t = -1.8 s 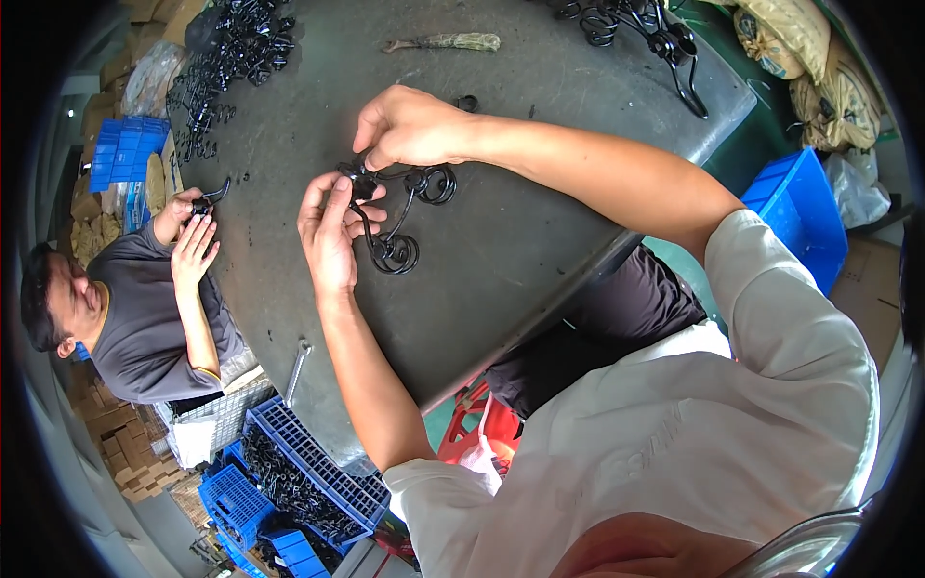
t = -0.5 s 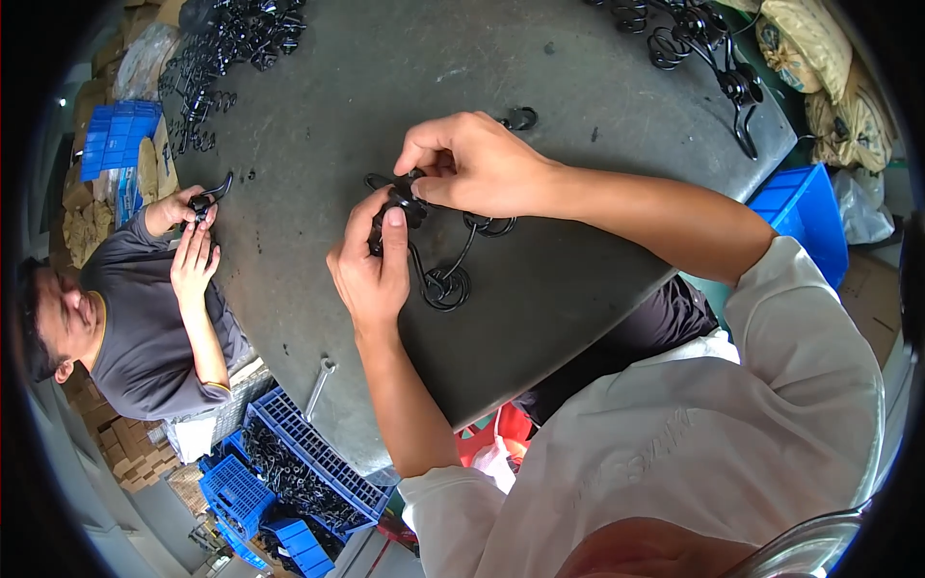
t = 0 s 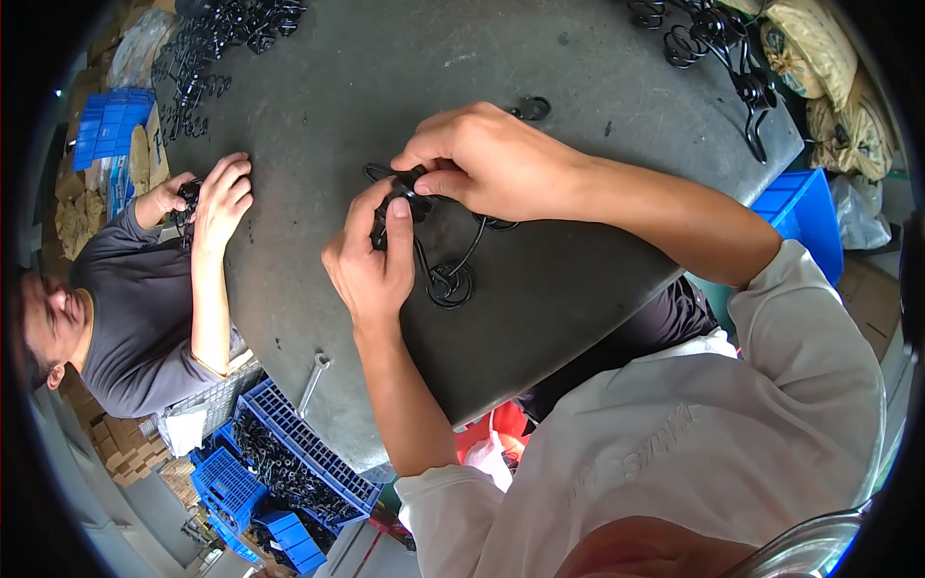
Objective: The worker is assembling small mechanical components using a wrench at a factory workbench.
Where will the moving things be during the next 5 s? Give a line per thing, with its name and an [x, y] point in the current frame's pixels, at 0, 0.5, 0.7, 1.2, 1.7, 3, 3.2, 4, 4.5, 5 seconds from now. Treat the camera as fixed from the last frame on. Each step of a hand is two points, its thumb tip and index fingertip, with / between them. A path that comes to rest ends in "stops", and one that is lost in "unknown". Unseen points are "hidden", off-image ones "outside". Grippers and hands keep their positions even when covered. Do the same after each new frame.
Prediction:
small black clamp washer: [533, 108] [533, 108] [533, 108] [533, 108] [527, 106] [439, 153] [427, 164] [415, 165] stops
left hand: [397, 200]/[387, 184] [386, 197]/[378, 177] [362, 195]/[363, 175] [416, 181]/[391, 155] [412, 185]/[400, 171] [387, 182]/[399, 170] stops
right hand: [425, 180]/[407, 163] [421, 184]/[404, 172] [417, 182]/[401, 174] [438, 172]/[406, 171] [535, 115]/[529, 88] [441, 138]/[442, 147] [432, 151]/[427, 161] [432, 176]/[405, 159] [433, 174]/[405, 156] [434, 167]/[407, 151]

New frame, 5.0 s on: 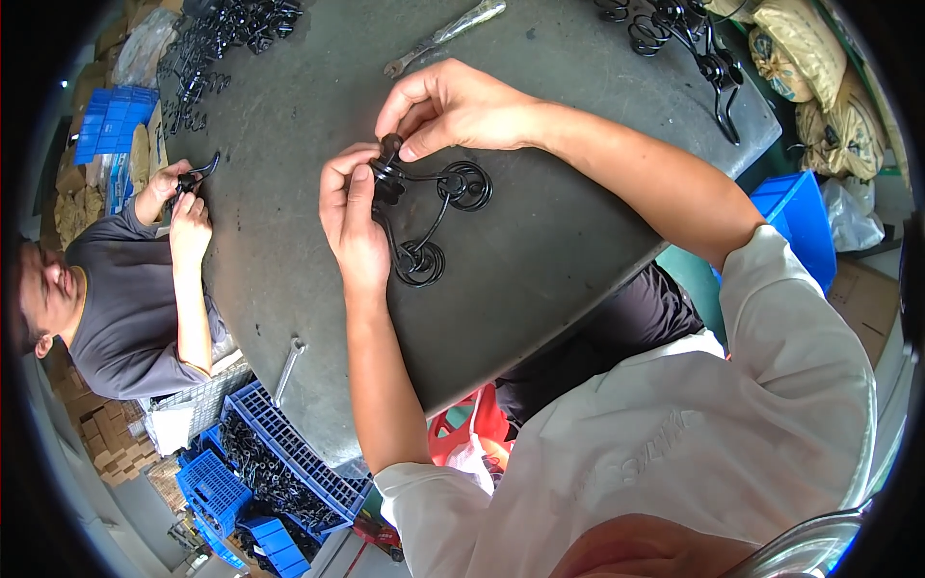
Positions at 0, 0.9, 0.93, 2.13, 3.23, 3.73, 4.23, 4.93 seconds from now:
left hand: [362, 164]/[375, 155] [387, 165]/[378, 156] [390, 165]/[378, 155] [387, 163]/[375, 155] [390, 167]/[378, 158] [392, 167]/[379, 158] [392, 169]/[379, 160] [392, 178]/[381, 170]
right hand: [406, 153]/[382, 138] [402, 161]/[384, 154] [403, 159]/[385, 153] [404, 158]/[391, 150] [407, 162]/[399, 157] [393, 155]/[411, 163] [380, 145]/[411, 153] [389, 163]/[416, 162]

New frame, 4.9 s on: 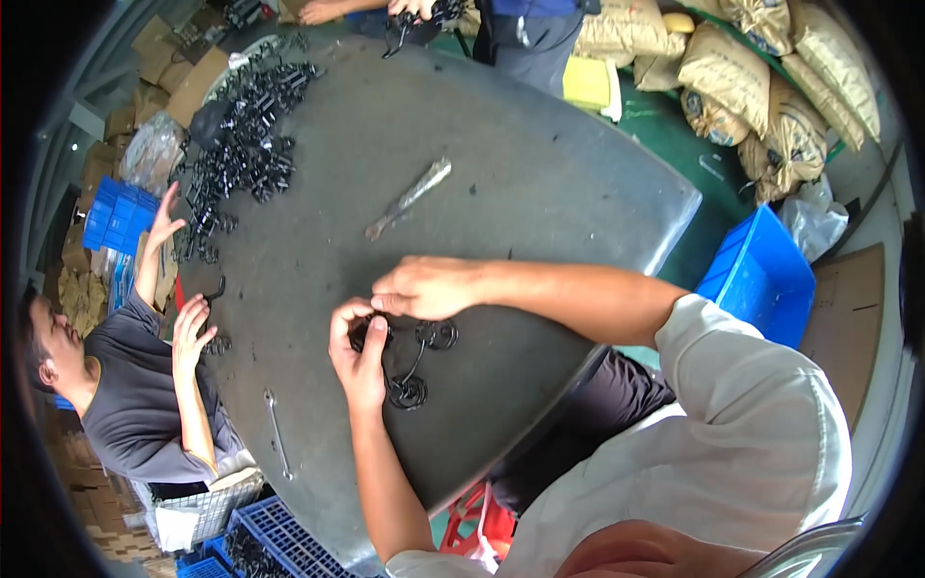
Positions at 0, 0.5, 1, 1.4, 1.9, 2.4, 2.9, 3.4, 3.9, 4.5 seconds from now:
black wire saddle frame with coil springs: [402, 351] [408, 338] [403, 339] [402, 338] [399, 344] [400, 341] [401, 341] [403, 340] [397, 334] [400, 332]
left hand: [378, 318]/[370, 312] [387, 303]/[375, 297] [384, 306]/[372, 299] [377, 308]/[367, 301] [374, 313]/[364, 304] [336, 317]/[338, 299] [388, 328]/[367, 319] [391, 326]/[375, 320] [384, 319]/[353, 307] [382, 323]/[358, 310]
right hand: [375, 307]/[396, 303] [409, 247]/[414, 247] [383, 294]/[393, 296] [376, 297]/[393, 295] [372, 303]/[392, 300] [377, 299]/[394, 296] [385, 297]/[393, 294] [383, 298]/[394, 296] [370, 308]/[386, 309] [372, 294]/[400, 297]

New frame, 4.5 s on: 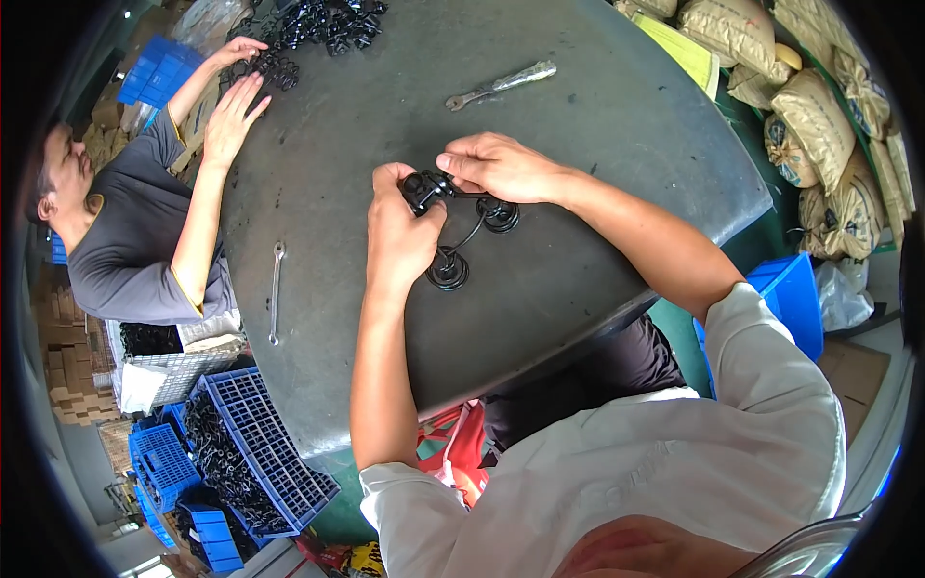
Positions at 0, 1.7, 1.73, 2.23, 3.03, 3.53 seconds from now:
black wire saddle frame with coil springs: [452, 215] [449, 211] [449, 207] [433, 145] [426, 155] [433, 158]
left hand: [435, 201]/[413, 180] [399, 194]/[414, 225] [398, 192]/[414, 222] [401, 165]/[420, 177] [397, 186]/[414, 185] [395, 173]/[414, 194]
right hand: [438, 165]/[465, 179] [443, 165]/[471, 182] [444, 162]/[471, 179] [463, 123]/[464, 138] [460, 139]/[474, 154] [455, 141]/[466, 148]

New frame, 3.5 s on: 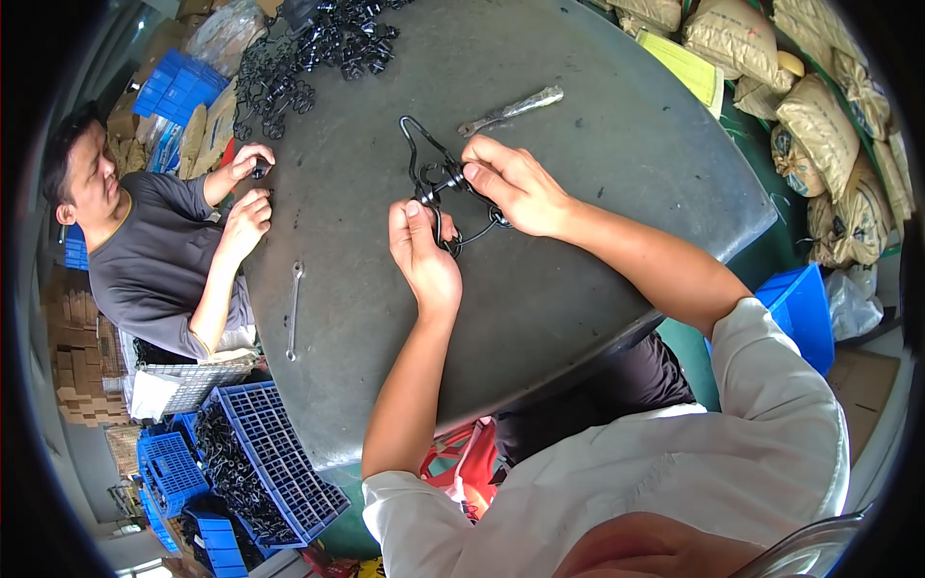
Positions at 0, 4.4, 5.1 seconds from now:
right hand: [466, 169]/[477, 174] [436, 168]/[457, 179] [449, 160]/[467, 171]

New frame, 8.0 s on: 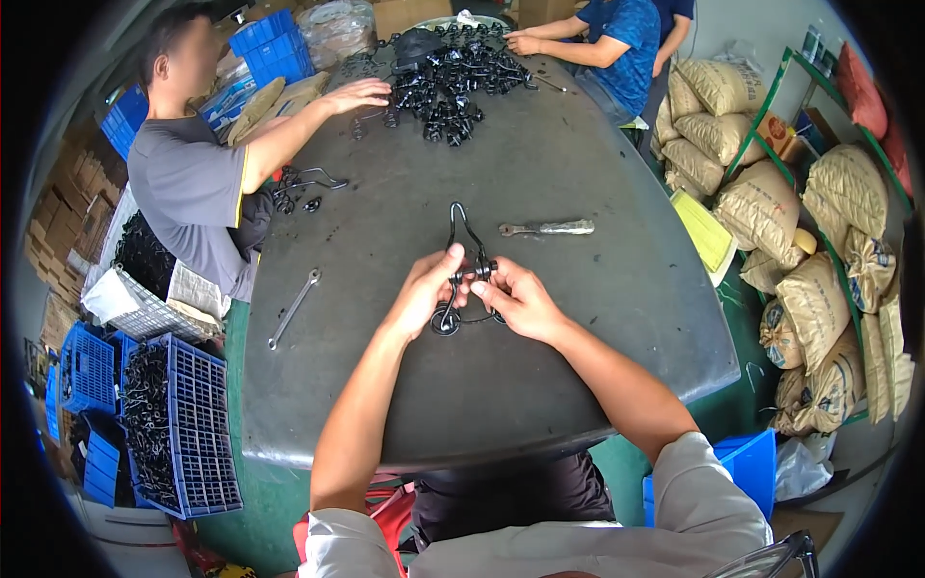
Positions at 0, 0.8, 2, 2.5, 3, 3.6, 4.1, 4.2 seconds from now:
black wire saddle frame with coil springs: [464, 273] [478, 259] [480, 270] [470, 256] [465, 258] [460, 252] [467, 279] [472, 285]
wrench with tape-wrapped handle: [546, 228] [546, 228] [546, 228] [546, 228] [546, 228] [550, 231] [526, 248] [523, 252]
left hand: [455, 244]/[469, 272] [477, 280]/[460, 261] [453, 272]/[468, 268] [462, 277]/[462, 263] [454, 281]/[448, 264] [453, 280]/[442, 262] [442, 273]/[456, 262] [444, 275]/[461, 267]
right hand: [473, 283]/[483, 288] [484, 272]/[488, 274] [500, 257]/[490, 270] [487, 273]/[493, 277] [515, 245]/[513, 231] [539, 233]/[536, 225] [514, 249]/[505, 235] [512, 252]/[503, 237]

